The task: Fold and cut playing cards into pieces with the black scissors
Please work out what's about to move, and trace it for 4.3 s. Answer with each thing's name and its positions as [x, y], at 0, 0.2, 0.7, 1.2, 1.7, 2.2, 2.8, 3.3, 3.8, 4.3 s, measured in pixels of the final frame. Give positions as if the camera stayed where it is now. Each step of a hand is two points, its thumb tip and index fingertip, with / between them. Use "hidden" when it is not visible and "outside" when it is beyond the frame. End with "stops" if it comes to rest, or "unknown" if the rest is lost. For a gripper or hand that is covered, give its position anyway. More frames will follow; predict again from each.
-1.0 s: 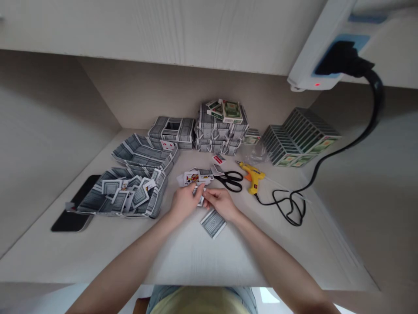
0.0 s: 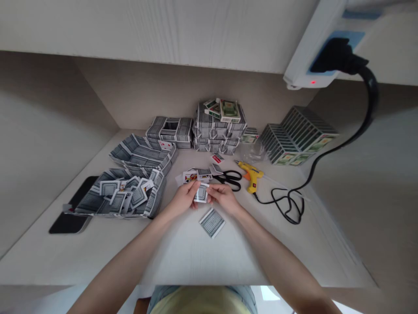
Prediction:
left hand: [200, 183]/[200, 192] [200, 183]/[199, 194] [200, 185]/[198, 195] [198, 184]/[198, 196] [195, 182]/[195, 192] [198, 182]/[199, 188] [198, 180]/[198, 188] [197, 183]/[196, 190] [196, 183]/[195, 189] [194, 183]/[194, 186]
right hand: [207, 189]/[206, 197] [206, 189]/[206, 198] [205, 191]/[205, 199] [204, 189]/[205, 199] [197, 207]/[200, 184] stops

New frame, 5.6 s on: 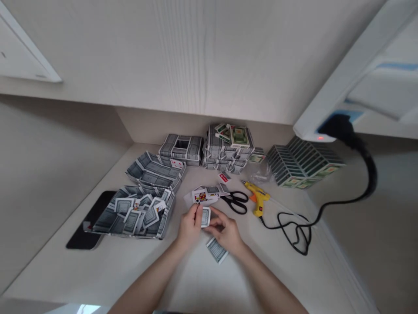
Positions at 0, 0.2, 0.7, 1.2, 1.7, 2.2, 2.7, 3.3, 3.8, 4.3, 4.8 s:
left hand: [202, 208]/[202, 214] [202, 207]/[203, 215] [205, 206]/[206, 210] [205, 204]/[206, 207] [207, 204]/[208, 208] [207, 205]/[206, 212] [205, 205]/[205, 213] [208, 206]/[208, 209] [208, 206]/[209, 208] [208, 208]/[208, 213] [211, 210]/[209, 210]
right hand: [207, 227]/[209, 206] [207, 228]/[208, 206] [208, 225]/[210, 204] [206, 224]/[208, 201] [208, 223]/[209, 201] [210, 215]/[208, 209] [207, 223]/[211, 208] [206, 228]/[210, 207] [207, 221]/[211, 207] [203, 233]/[212, 213] [206, 226]/[211, 209]

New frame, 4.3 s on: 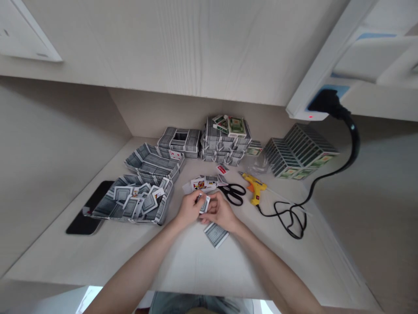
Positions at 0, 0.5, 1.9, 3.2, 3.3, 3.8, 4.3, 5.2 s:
left hand: [205, 197]/[205, 202] [208, 198]/[207, 199] [209, 199]/[206, 206] [206, 194]/[204, 205] [207, 195]/[203, 206] [207, 196]/[206, 207] [209, 197]/[207, 209] [210, 198]/[207, 211]
right hand: [201, 220]/[209, 201] [203, 212]/[208, 198] [204, 205]/[206, 209] [206, 205]/[209, 210] [206, 206]/[208, 211] [207, 205]/[210, 209] [208, 204]/[211, 207] [211, 201]/[212, 205]

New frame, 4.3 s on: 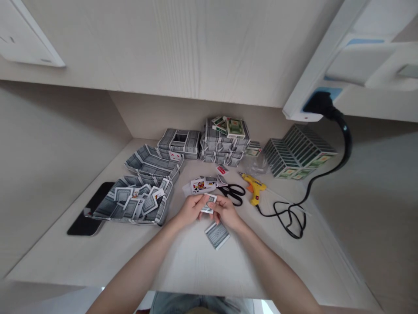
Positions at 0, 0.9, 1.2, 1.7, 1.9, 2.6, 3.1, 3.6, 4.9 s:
right hand: [208, 204]/[210, 207] [210, 201]/[212, 205] [210, 202]/[212, 205] [209, 203]/[211, 206] [210, 200]/[212, 205] [210, 200]/[211, 204] [211, 196]/[212, 205] [212, 198]/[213, 204] [217, 193]/[219, 203]

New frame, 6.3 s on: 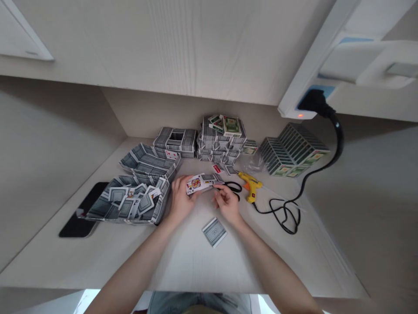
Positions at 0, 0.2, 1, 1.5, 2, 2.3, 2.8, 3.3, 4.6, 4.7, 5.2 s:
grey-backed face playing card: [195, 184] [194, 181] [207, 199] [211, 200] [214, 202] [215, 205] [210, 203] [209, 201] stops
left hand: [197, 191]/[193, 177] [196, 189]/[190, 176] [212, 206]/[209, 188] [216, 212]/[212, 189] [217, 218]/[216, 192] [217, 218]/[217, 193] [216, 216]/[215, 192] [213, 213]/[212, 190] [209, 206]/[213, 187] [209, 206]/[213, 189] [212, 206]/[213, 189]
right hand: [215, 193]/[214, 187] [213, 194]/[212, 185] [216, 199]/[208, 197] [209, 198]/[207, 198] [210, 200]/[209, 203] [213, 204]/[211, 206] [211, 201]/[205, 199] [211, 200]/[204, 200] [207, 199]/[204, 201] [207, 198]/[204, 201] [208, 197]/[207, 203]

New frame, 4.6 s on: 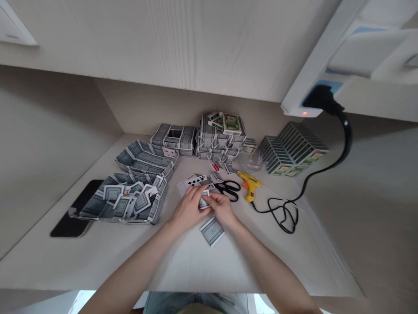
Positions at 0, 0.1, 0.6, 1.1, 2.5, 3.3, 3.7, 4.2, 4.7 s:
left hand: [207, 206]/[211, 187] [207, 205]/[211, 188] [210, 206]/[211, 189] [211, 207]/[211, 190] [211, 210]/[210, 194] [200, 195]/[201, 196] [200, 193]/[202, 193] [200, 193]/[201, 198] [202, 196]/[202, 197]

